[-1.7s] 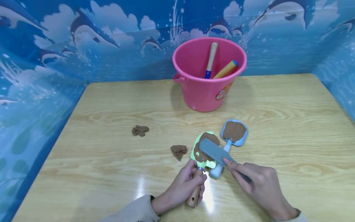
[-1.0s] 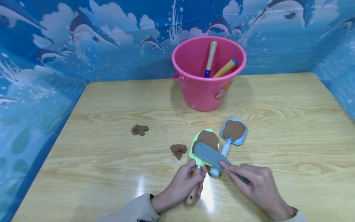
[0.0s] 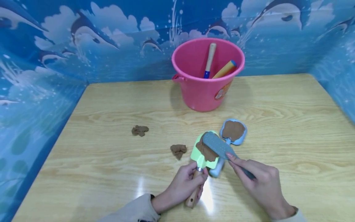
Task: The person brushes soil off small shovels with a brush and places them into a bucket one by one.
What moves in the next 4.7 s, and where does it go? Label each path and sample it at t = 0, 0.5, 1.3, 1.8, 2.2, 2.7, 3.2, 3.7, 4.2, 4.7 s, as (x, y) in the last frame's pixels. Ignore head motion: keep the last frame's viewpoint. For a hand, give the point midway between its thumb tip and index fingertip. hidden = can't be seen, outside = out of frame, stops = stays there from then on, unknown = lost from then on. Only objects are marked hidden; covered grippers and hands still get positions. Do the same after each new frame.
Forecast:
grey-blue brush: (227, 152) (227, 151) (217, 161) (220, 157) (228, 151) (222, 155) (218, 159) stops
flat piece of brown soil: (206, 149) (206, 149) (210, 142) (212, 140) (208, 150) (212, 140) (211, 141) stops
right hand: (231, 164) (231, 165) (225, 169) (227, 168) (232, 162) (228, 167) (227, 168) (225, 168) stops

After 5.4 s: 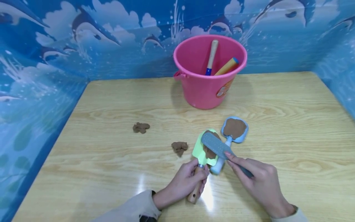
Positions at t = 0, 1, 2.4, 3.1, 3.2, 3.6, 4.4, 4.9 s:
grey-blue brush: (225, 150) (223, 153) (222, 153) (232, 146) (224, 151) (225, 149) (224, 152) (226, 148)
flat piece of brown soil: (210, 152) (213, 138) (213, 138) (211, 145) (210, 151) (204, 141) (207, 134) (205, 142)
left hand: (207, 175) (208, 174) (207, 175) (207, 173) (207, 172) (204, 168) stops

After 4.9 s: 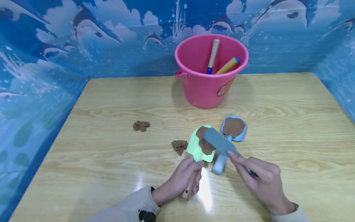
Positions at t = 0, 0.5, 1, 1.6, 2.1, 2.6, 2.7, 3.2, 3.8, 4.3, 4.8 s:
grey-blue brush: (227, 147) (224, 149) (223, 151) (226, 150) (228, 147) (224, 151) (224, 150) (226, 148) (226, 148) (217, 160) (227, 148)
flat piece of brown soil: (205, 141) (207, 141) (206, 132) (202, 135) (205, 137) (205, 132) (204, 132) (202, 132) (203, 132) (209, 135) (209, 127)

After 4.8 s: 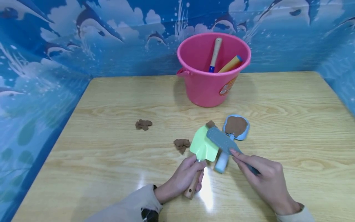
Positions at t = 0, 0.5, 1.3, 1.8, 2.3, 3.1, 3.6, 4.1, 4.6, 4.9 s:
grey-blue brush: (230, 146) (224, 151) stops
flat piece of brown soil: (211, 125) (216, 131) stops
right hand: (235, 160) (229, 163) stops

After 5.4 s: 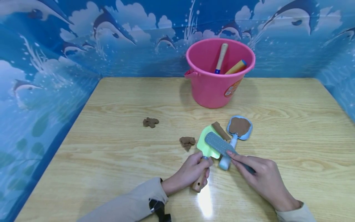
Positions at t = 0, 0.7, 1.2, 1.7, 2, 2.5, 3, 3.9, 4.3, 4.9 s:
green shovel with wooden handle: (207, 152) (207, 152) (207, 152) (206, 152) (206, 151) (205, 151) (205, 150) (206, 148) (208, 151) (203, 143)
grey-blue brush: (228, 149) (228, 149) (227, 149) (227, 149) (229, 147) (230, 147) (235, 142) (238, 141) (228, 148) (247, 140)
flat piece of brown soil: (221, 131) (220, 131) (218, 133) (218, 133) (217, 130) (239, 126) stops
left hand: (212, 163) (212, 163) (213, 164) (211, 164) (211, 163) (210, 162) (210, 161) (210, 160) (212, 162) (204, 150)
right hand: (232, 160) (232, 160) (231, 160) (231, 160) (233, 158) (236, 158) (238, 157) (241, 153) (235, 158) (251, 149)

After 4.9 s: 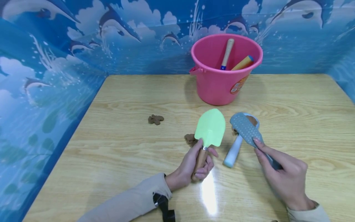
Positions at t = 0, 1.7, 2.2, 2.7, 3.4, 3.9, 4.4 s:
green shovel with wooden handle: (207, 141) (219, 152) (220, 150) (221, 151) (223, 151) stops
grey-blue brush: (254, 138) (233, 150) (250, 139) (251, 137) (255, 135) (250, 136) (263, 134)
left hand: (209, 147) (219, 161) (219, 162) (219, 164) stops
right hand: (258, 147) (240, 157) (252, 148) (253, 145) (257, 144) (252, 146) (265, 145)

